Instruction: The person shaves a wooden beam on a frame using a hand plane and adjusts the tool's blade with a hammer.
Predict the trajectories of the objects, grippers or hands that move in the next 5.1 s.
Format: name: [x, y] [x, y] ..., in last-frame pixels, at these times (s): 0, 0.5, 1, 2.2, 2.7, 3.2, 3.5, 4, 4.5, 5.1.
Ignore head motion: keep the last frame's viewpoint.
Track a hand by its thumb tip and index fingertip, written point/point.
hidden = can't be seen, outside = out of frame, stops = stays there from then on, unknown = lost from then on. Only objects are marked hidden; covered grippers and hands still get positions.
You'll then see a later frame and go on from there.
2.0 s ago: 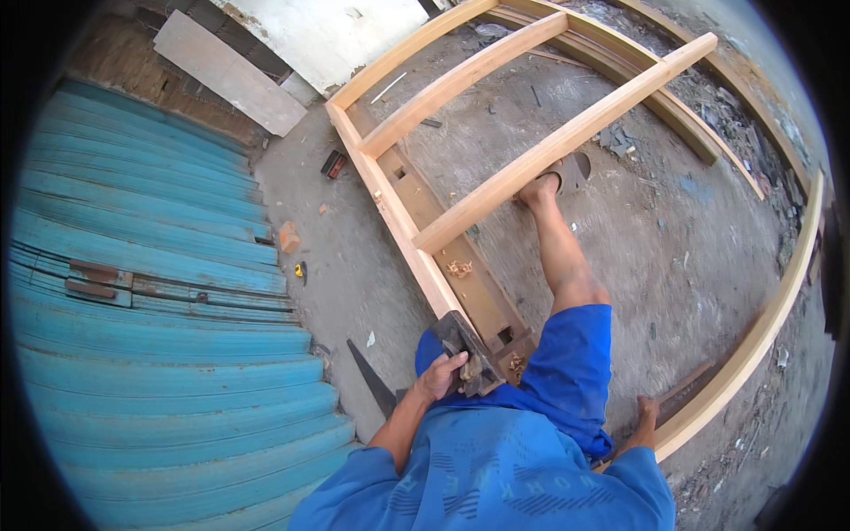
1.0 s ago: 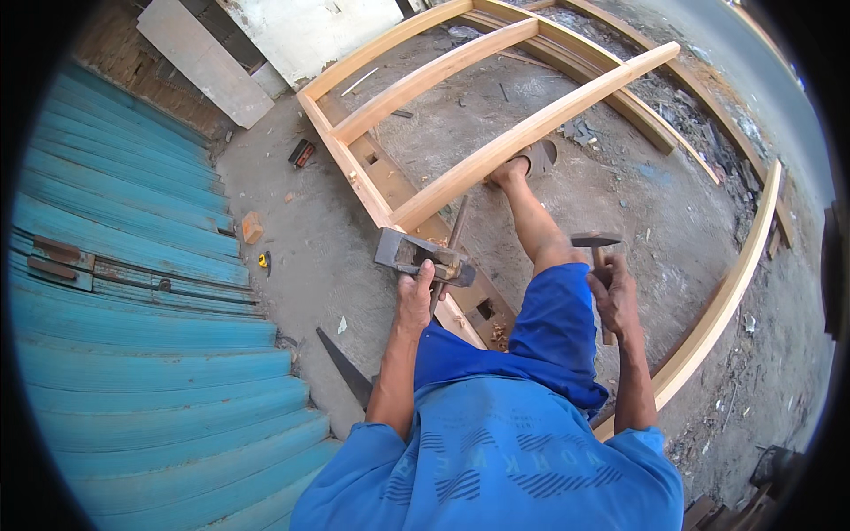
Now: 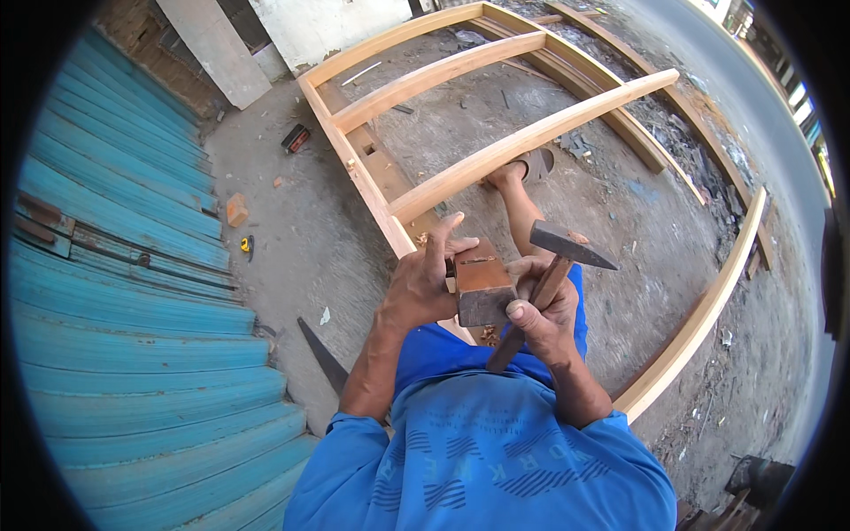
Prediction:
wooden hand plane: [481, 283] [481, 278] [413, 236] [410, 237] [401, 233] [417, 265] [461, 279] [459, 280] [454, 278] [386, 237]
wooden-handled hammer: [545, 289] [542, 288] [522, 288] [483, 283] [484, 284] [525, 299] [522, 318] [520, 317] [514, 312] [479, 291]
left hand: [484, 288]/[455, 216] [479, 281]/[453, 224] [412, 236]/[436, 235] [421, 235]/[436, 232] [415, 232]/[428, 228] [446, 248]/[412, 218] [472, 268]/[429, 203] [468, 276]/[429, 205] [458, 264]/[428, 212] [405, 229]/[400, 212]
right hand: [504, 307]/[511, 267] [521, 290]/[521, 262] [505, 287]/[509, 257] [472, 270]/[475, 255] [474, 265]/[476, 257] [497, 293]/[519, 303] [486, 331]/[528, 329] [483, 324]/[523, 327] [487, 307]/[511, 312] [465, 263]/[462, 258]

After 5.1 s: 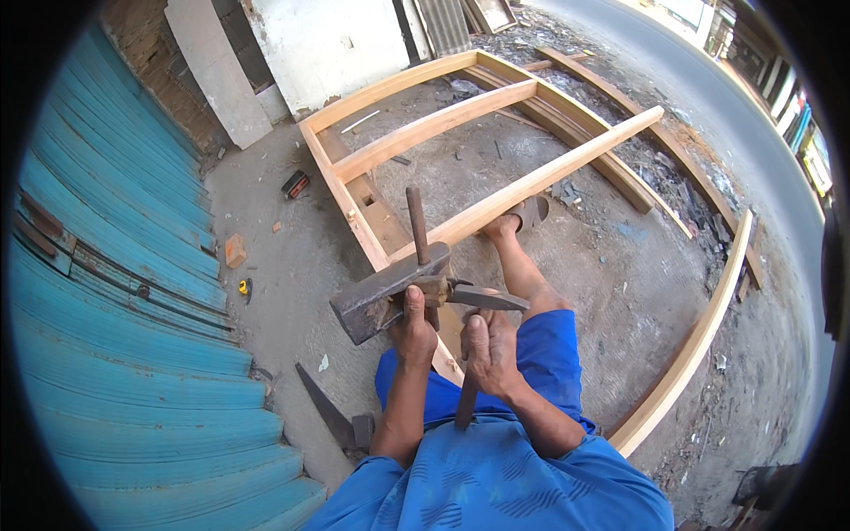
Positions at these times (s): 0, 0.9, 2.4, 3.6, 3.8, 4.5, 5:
wooden hand plane: [392, 292] [393, 286] [416, 318] [403, 308] [414, 334] [379, 272] [356, 226]
wooden-handled hammer: [478, 341] [485, 327] hidden hidden [517, 329] stops
left hand: [410, 286]/[404, 268] [401, 280]/[410, 273] [438, 338]/[395, 298] [428, 328]/[383, 296] [440, 350]/[396, 316] [400, 284]/[359, 254] [378, 240]/[346, 221]
right hand: [468, 317]/[464, 312] [481, 304]/[483, 303] [430, 327]/[417, 290] [420, 324]/[405, 287] [435, 351]/[418, 312] [393, 278]/[380, 249] [371, 237]/[360, 213]

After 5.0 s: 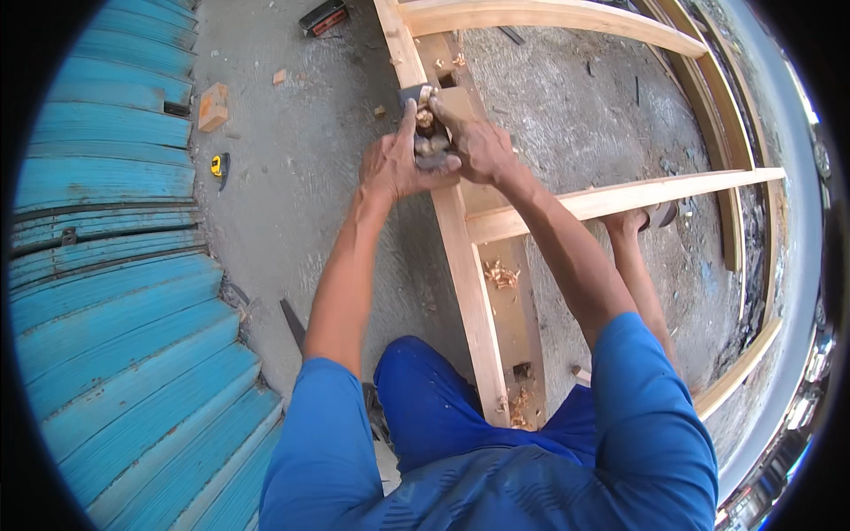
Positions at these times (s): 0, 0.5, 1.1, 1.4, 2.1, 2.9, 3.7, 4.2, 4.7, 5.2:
wooden hand plane: [426, 127] [448, 175] [450, 197] [557, 183] [462, 244] [432, 167] [476, 324] [515, 253] [696, 402] hidden
left hand: [462, 174]/[407, 109] [482, 234]/[433, 147] [486, 251]/[439, 167] [453, 205]/[397, 186] [459, 182]/[438, 147] [436, 124]/[404, 94] [482, 266]/[458, 222] [432, 142]/[370, 105] [483, 334]/[460, 317] [478, 335]/[460, 306]
right hand: [447, 156]/[440, 105] [473, 210]/[466, 150] [479, 230]/[478, 168] [553, 237]/[581, 161] [469, 276]/[470, 218] [429, 218]/[442, 149] [469, 357]/[492, 300] [507, 285]/[535, 216] [710, 423]/[699, 397] unknown

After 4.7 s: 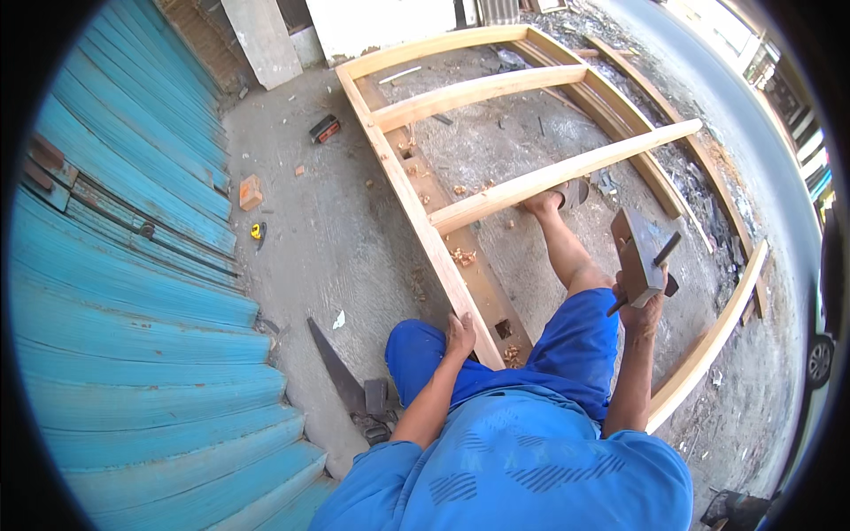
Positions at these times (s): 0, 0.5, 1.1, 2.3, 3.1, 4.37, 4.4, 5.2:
wooden hand plane: [639, 258] [778, 314] [711, 200] [524, 142] [582, 152] [508, 235] [505, 234] [471, 202]
left hand: [467, 311]/[449, 311] [462, 311]/[446, 299] [441, 229]/[413, 238] [399, 220]/[402, 247] [392, 215]/[397, 242] [425, 238]/[429, 222] [426, 237]/[429, 223] [495, 188]/[500, 182]
right hand: [666, 266]/[638, 253] [779, 338]/[769, 320] [747, 232]/[704, 201] [538, 132]/[527, 148] [586, 146]/[582, 163] [505, 237]/[512, 240] [502, 236]/[510, 239] [462, 224]/[490, 193]

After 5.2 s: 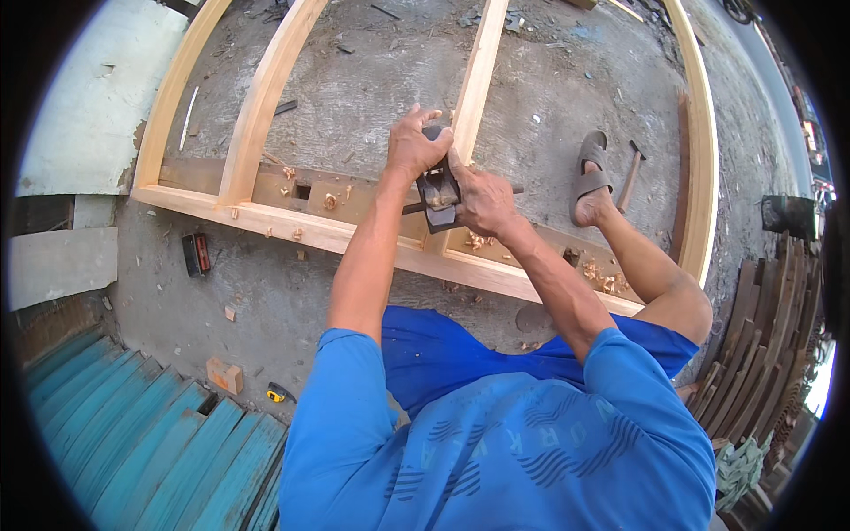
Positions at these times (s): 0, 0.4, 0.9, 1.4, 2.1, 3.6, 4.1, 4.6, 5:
wooden hand plane: [438, 183] [451, 162] [452, 161] [449, 172] [439, 201] [471, 157] [568, 179] [438, 215] [420, 276]
left hand: [446, 142]/[438, 126] [458, 121]/[451, 106] [463, 122]/[456, 105] [462, 135]/[456, 117] [449, 161]/[444, 147] [488, 111]/[483, 91] [436, 285]/[426, 243] [346, 245]/[303, 239] [383, 234]/[373, 221]
right hand: [458, 219]/[451, 156] [466, 194]/[462, 136] [463, 194]/[466, 136] [469, 210]/[465, 151] [459, 236]/[458, 175] [480, 185]/[494, 134] [568, 167]/[556, 182] [462, 244]/[444, 182] [448, 274]/[404, 245]

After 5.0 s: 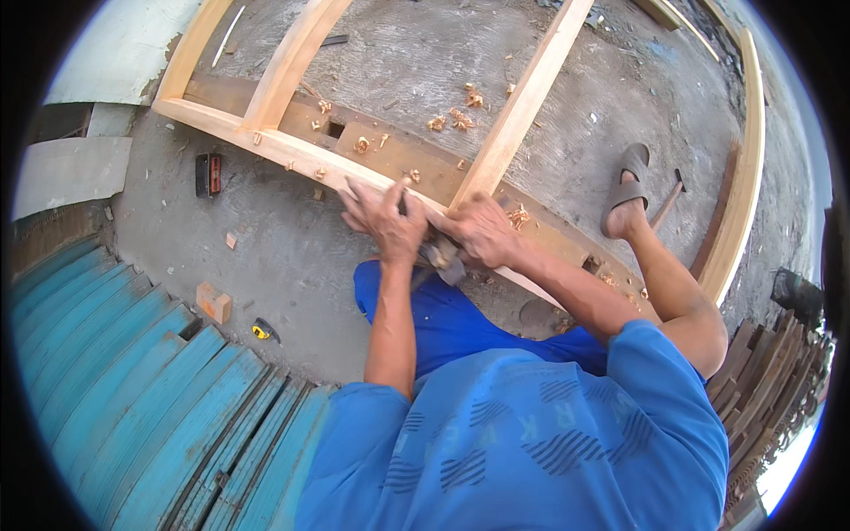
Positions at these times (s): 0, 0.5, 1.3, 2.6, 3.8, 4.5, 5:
wooden hand plane: [433, 244] [473, 267] [458, 155] [337, 182] [438, 151] [441, 157] [444, 161]
left hand: [403, 193]/[394, 177] [451, 219]/[444, 217] [465, 101]/[459, 82] [299, 141]/[280, 130] [250, 145]/[262, 165] [249, 152]/[263, 175] [267, 173]/[281, 193]
right hand: [462, 248]/[423, 209] [486, 273]/[464, 240] [476, 173]/[482, 118] [360, 191]/[336, 158] [454, 182]/[440, 155] [453, 190]/[441, 158] [458, 190]/[441, 161]

